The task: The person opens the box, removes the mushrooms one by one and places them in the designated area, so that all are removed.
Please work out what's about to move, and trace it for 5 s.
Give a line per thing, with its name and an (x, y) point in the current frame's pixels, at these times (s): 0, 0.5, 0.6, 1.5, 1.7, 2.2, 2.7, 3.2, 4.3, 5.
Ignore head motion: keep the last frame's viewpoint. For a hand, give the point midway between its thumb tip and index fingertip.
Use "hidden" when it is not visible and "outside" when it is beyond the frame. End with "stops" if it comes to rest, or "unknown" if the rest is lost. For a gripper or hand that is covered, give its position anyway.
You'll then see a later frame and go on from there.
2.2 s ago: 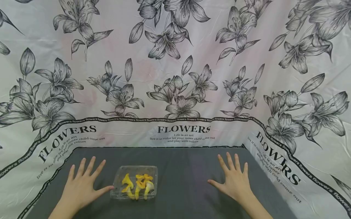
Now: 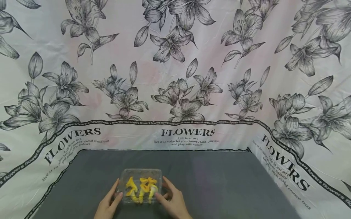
left hand: (125, 182) (128, 185) (128, 187) (129, 186) (129, 187) (127, 186) (125, 185) (125, 185) (129, 187) (130, 188)
right hand: (162, 182) (159, 186) stops

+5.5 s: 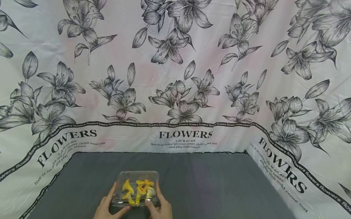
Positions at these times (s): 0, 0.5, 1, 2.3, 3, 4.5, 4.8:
right hand: (155, 190) (155, 190) (159, 190) (154, 191) (154, 192) (157, 200) (158, 200)

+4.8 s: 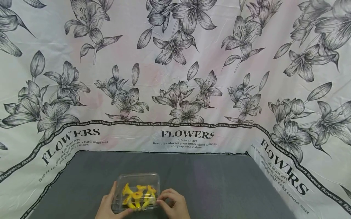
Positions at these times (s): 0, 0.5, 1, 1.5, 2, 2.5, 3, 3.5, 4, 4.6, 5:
right hand: (160, 199) (160, 192) (161, 175) (162, 163) (160, 165) (161, 171) (162, 173) (167, 175) (169, 177) (157, 186) (153, 191)

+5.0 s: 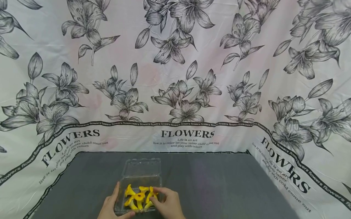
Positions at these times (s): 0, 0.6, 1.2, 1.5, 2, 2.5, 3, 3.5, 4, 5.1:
right hand: (154, 192) (154, 191) (153, 187) (152, 190) (153, 191) (155, 190) (154, 190) (155, 189) (154, 188) (155, 183)

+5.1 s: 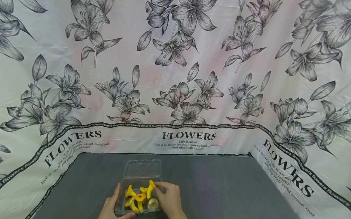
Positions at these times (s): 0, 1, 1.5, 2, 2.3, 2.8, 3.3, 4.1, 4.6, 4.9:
yellow chanterelle mushroom: (150, 189) (171, 175) (175, 179) (174, 183) stops
right hand: (156, 184) (176, 172) (179, 175) (179, 178) (179, 179) (179, 179) (180, 179) (184, 178) (186, 174) (185, 171)

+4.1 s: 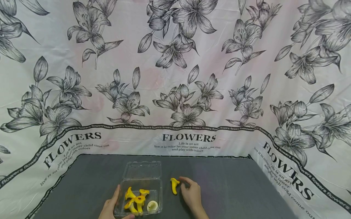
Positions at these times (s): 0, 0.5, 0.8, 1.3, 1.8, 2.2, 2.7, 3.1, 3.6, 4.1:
right hand: (183, 180) (185, 176) (185, 173) (169, 175) (155, 191) (154, 193) (153, 198) (152, 201) (151, 202) (150, 204)

